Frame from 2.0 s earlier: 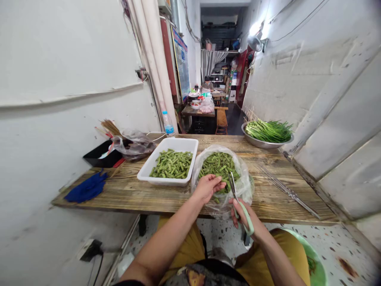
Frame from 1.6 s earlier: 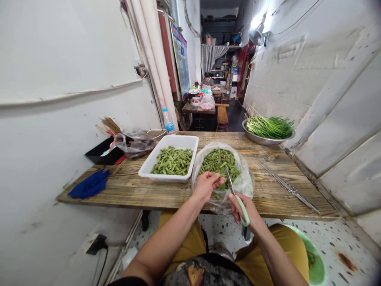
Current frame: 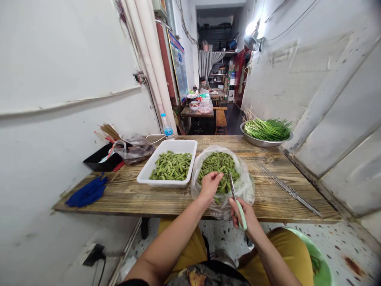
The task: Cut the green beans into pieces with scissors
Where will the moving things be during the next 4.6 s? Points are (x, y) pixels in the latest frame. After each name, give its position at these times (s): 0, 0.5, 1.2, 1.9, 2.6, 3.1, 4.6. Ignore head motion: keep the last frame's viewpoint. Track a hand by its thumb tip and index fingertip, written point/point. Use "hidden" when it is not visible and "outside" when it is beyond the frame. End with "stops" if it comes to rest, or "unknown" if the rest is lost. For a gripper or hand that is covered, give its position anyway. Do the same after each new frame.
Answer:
green bean pod: (221, 176) (221, 185) hidden hidden hidden hidden hidden
left hand: (222, 174)/(223, 177) (222, 185)/(223, 192) (217, 186)/(216, 186) (224, 188)/(223, 190) (225, 184)/(220, 186) stops
right hand: (229, 200)/(229, 204) (227, 204)/(225, 203) (233, 203)/(230, 210) (226, 209)/(226, 208) (230, 201)/(225, 204) stops

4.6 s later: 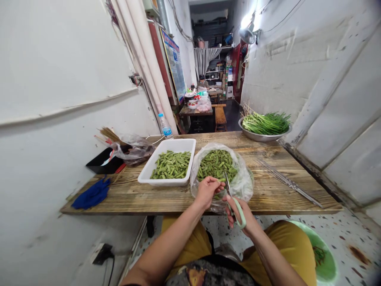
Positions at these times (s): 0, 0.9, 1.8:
scissors with pale green handles: (232, 199) (232, 201) (278, 205)
left hand: (221, 181)/(217, 181) (219, 183)/(220, 184) (191, 192)/(189, 201)
right hand: (227, 196)/(225, 203) (223, 202)/(222, 200) (272, 203)/(274, 202)

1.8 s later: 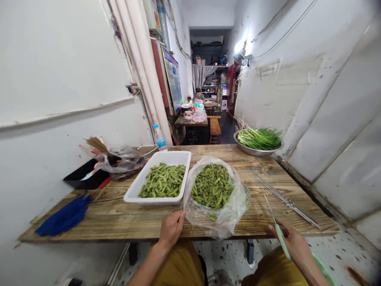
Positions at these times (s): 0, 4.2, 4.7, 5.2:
scissors with pale green handles: (277, 227) hidden (259, 199) (260, 199)

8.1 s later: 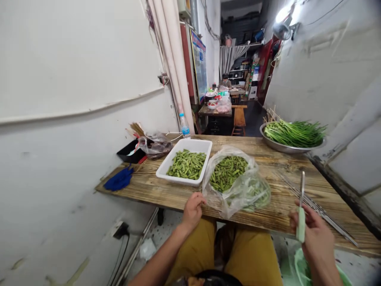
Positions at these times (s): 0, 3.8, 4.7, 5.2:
scissors with pale green handles: (301, 209) hidden hidden (243, 186)

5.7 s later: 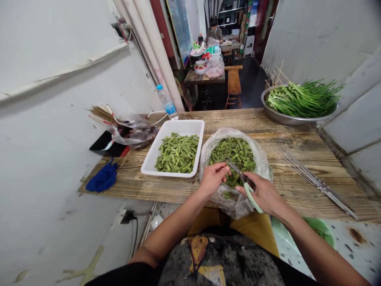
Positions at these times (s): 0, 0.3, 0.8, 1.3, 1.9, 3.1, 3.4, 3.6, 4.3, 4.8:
scissors with pale green handles: (245, 185) (244, 184) (248, 184) (247, 181) (250, 180) (247, 178) (248, 178) (248, 180) (247, 178) (245, 181)
green bean pod: hidden hidden hidden hidden hidden (229, 159) (230, 159) (230, 159) (226, 151) (224, 154)
left hand: (231, 167)/(231, 168) (233, 168)/(232, 172) (225, 158)/(220, 160) (231, 160)/(224, 163) (214, 156)/(217, 156) (230, 162)/(229, 158) (230, 161)/(231, 159) (230, 161)/(232, 160) (228, 153)/(229, 151) (226, 154)/(224, 151)
right hand: (240, 187)/(241, 176) (238, 185)/(239, 178) (240, 184)/(237, 180) (237, 181)/(239, 186) (242, 179)/(241, 182) (239, 177)/(236, 177) (241, 177)/(237, 177) (240, 178)/(236, 178) (239, 178)/(237, 179) (237, 181)/(235, 181)

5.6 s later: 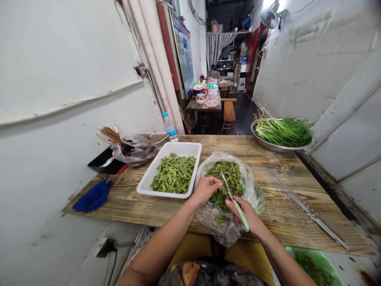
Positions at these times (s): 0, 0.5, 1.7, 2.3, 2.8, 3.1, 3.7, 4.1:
green bean pod: hidden hidden (220, 186) (222, 186) (208, 175) hidden hidden hidden
left hand: (224, 184)/(223, 185) (208, 190)/(208, 193) (220, 180)/(216, 181) (222, 180)/(218, 183) (206, 173)/(204, 174) (208, 183)/(207, 183) (217, 190)/(217, 190) (219, 186)/(220, 184)
right hand: (225, 203)/(226, 206) (232, 199)/(230, 203) (227, 203)/(226, 205) (226, 203)/(225, 204) (228, 200)/(228, 203) (234, 201)/(232, 202) (231, 207)/(230, 207) (229, 208)/(229, 210)

